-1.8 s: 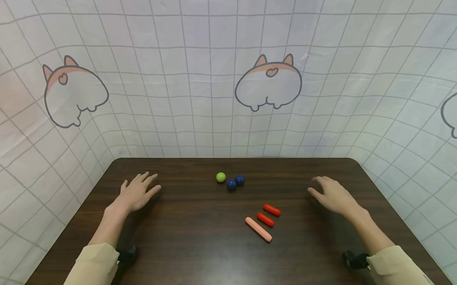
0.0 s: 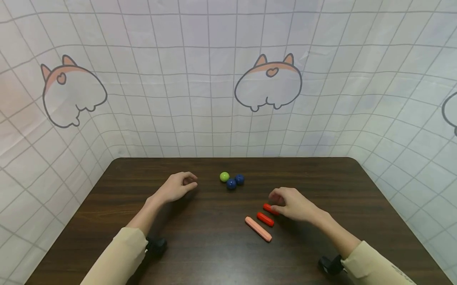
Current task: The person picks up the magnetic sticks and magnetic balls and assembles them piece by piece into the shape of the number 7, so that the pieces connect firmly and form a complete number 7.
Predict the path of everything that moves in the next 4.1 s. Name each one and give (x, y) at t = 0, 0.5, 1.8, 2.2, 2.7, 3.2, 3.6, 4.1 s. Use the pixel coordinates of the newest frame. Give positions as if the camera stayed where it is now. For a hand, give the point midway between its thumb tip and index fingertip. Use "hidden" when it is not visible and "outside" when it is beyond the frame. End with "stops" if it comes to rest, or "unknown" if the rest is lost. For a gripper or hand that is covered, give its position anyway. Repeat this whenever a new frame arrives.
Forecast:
green magnetic ball: (224, 177) (224, 177) (223, 178) (220, 179) (216, 184) (215, 188) stops
short red magnetic stick: (271, 209) (271, 209) (272, 209) (269, 206) (264, 200) (258, 197) (254, 196) (248, 196)
left hand: (198, 180) (207, 177) (224, 176) (221, 177) (217, 181) (217, 186) stops
right hand: (268, 201) (267, 203) (269, 208) (267, 204) (261, 199) (255, 196) (251, 195) (246, 194)

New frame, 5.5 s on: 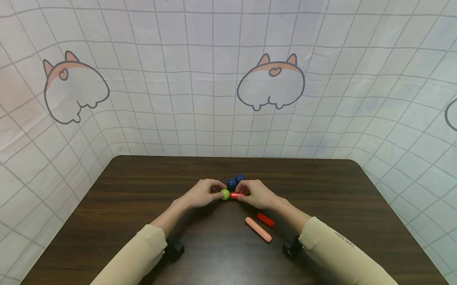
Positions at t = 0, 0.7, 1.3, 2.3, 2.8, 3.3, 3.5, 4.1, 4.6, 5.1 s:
dark blue magnetic ball: (240, 178) (240, 178) (240, 178) (240, 178) (241, 180) (244, 180) (246, 181) (250, 182) (252, 184) (253, 184)
right hand: (236, 194) (236, 194) (239, 190) (239, 178) (238, 178) (241, 179) (242, 178) (246, 179) (248, 182) (250, 183)

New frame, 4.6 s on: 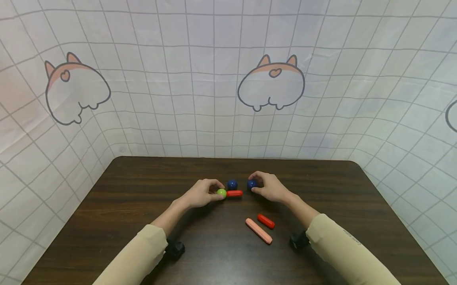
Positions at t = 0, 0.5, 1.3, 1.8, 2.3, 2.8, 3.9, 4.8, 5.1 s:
dark blue magnetic ball: (252, 184) (253, 185) (252, 190) (250, 191) stops
right hand: (249, 183) (250, 184) (249, 188) (248, 190) (246, 192) (246, 192) (254, 196) (260, 211) (261, 214)

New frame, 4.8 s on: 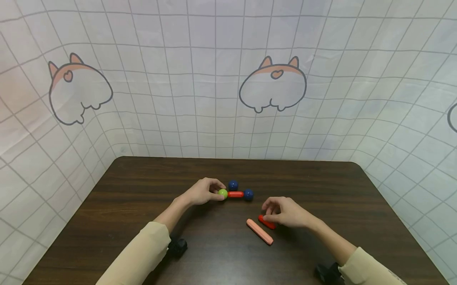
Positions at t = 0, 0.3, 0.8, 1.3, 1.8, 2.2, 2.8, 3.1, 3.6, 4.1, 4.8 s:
short red magnetic stick: (267, 222) (267, 222) (267, 222) (267, 222) (267, 222) (266, 219) (261, 215) (258, 214) (249, 213) (240, 213) (231, 216)
right hand: (261, 212) (262, 215) (261, 217) (261, 218) (262, 218) (261, 215) (256, 211) (253, 211) (244, 209) (235, 210) (227, 212)

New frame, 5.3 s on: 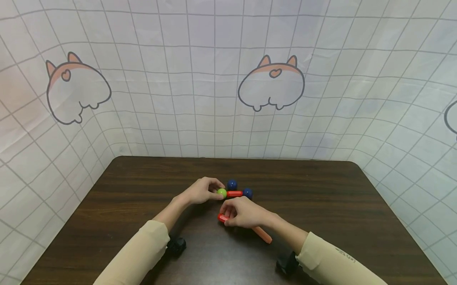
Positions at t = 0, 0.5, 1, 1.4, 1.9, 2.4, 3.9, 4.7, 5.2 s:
short red magnetic stick: (227, 221) (222, 229) (219, 237) (220, 240) stops
right hand: (223, 217) (219, 226) (217, 233) (217, 237) (218, 238) (225, 233) (250, 221) (252, 223) (250, 218)

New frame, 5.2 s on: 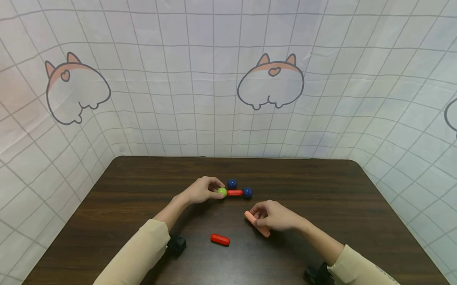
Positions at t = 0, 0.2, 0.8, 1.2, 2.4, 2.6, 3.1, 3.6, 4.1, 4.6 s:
long pink magnetic stick: (257, 224) (256, 221) (255, 216) (253, 214) (248, 208) (247, 208) (243, 208) stops
left hand: (224, 190) (224, 190) (223, 190) (224, 190) (223, 190) (224, 190) (224, 190) (224, 190) (222, 186) (215, 188)
right hand: (250, 217) (250, 213) (250, 207) (250, 204) (246, 199) (245, 200) (242, 201) stops

